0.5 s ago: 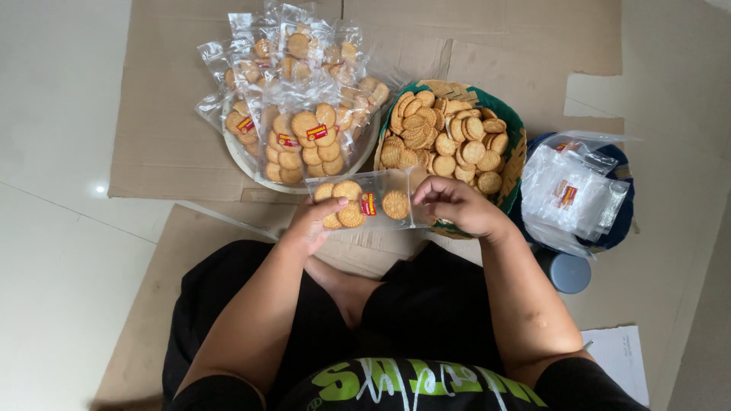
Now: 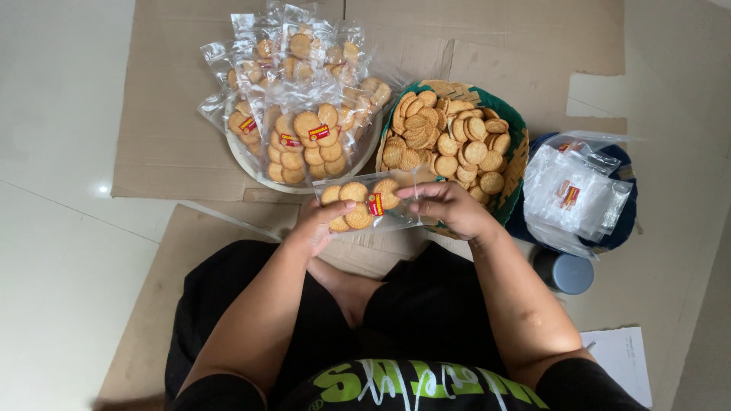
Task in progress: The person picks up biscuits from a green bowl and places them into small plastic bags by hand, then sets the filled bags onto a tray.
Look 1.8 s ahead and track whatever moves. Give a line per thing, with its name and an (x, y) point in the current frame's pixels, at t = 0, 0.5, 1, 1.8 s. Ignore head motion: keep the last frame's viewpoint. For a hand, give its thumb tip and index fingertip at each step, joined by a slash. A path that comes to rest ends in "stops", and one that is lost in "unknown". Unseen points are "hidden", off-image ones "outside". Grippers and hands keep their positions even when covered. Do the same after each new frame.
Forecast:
clear plastic bag of biscuits with red label: (373, 202) (375, 202) (367, 178) (360, 178)
round biscuit: (387, 193) (383, 195) (362, 174) (356, 172)
left hand: (354, 205)/(350, 196) (365, 211)/(360, 199) (346, 193)/(345, 187) (339, 189)/(336, 186)
right hand: (411, 211)/(399, 195) (398, 213)/(391, 188) (472, 141)/(462, 138) (472, 148)/(480, 143)

